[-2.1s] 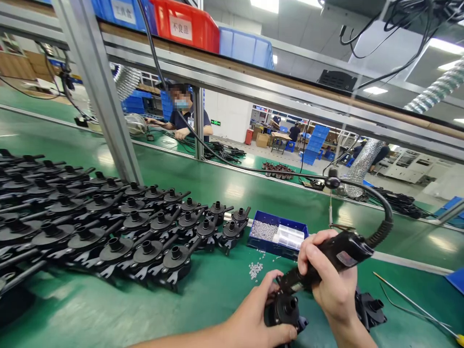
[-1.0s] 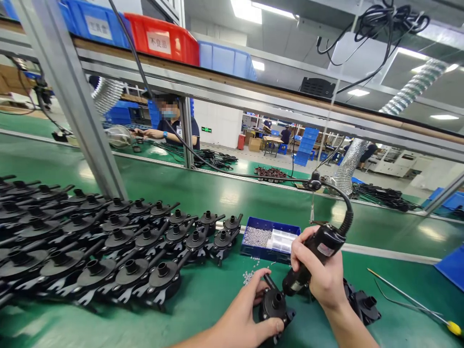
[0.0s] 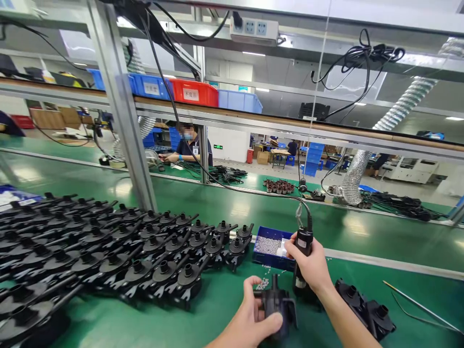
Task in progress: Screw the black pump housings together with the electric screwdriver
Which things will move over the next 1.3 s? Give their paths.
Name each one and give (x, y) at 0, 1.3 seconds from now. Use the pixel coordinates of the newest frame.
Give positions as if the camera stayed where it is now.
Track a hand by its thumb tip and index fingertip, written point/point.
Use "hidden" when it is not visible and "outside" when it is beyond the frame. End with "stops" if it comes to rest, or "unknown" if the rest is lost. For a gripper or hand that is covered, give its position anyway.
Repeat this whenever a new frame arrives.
black electric screwdriver: (303, 256) (280, 235)
black pump housing: (276, 309) (257, 291)
left hand: (280, 319)/(266, 286) (242, 298)/(255, 289)
right hand: (285, 241)/(293, 241) (273, 279)/(267, 285)

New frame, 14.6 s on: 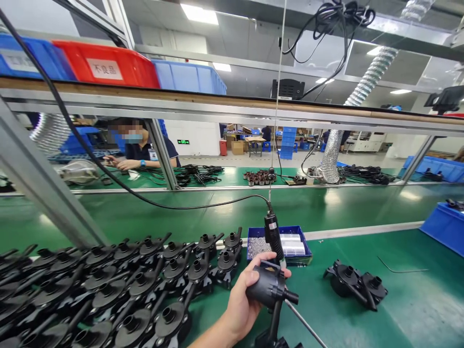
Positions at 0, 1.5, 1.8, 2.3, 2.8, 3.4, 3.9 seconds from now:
black pump housing: (268, 287) (292, 307) (290, 315) stops
red-handled screwdriver: hidden (338, 312) (329, 293) stops
left hand: (260, 273)/(275, 258) (308, 309)/(296, 297) (270, 264)/(270, 276) (288, 244)/(286, 235) (291, 243)/(283, 246) (288, 245)/(283, 233) (285, 236)/(281, 234)

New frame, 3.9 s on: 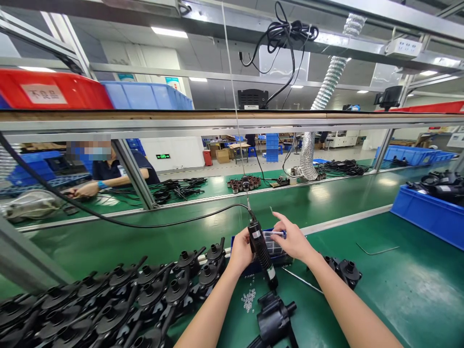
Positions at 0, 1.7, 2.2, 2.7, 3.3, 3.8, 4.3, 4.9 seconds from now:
black pump housing: (274, 318) (274, 318) (274, 318) (274, 318) (274, 318) (274, 318) (274, 318) (284, 322)
black pump housing: (257, 344) (257, 344) hidden hidden outside outside outside outside
small silver label: (271, 209) (280, 203) (315, 234) (387, 298) (310, 302) (309, 301) (316, 311) (333, 307)

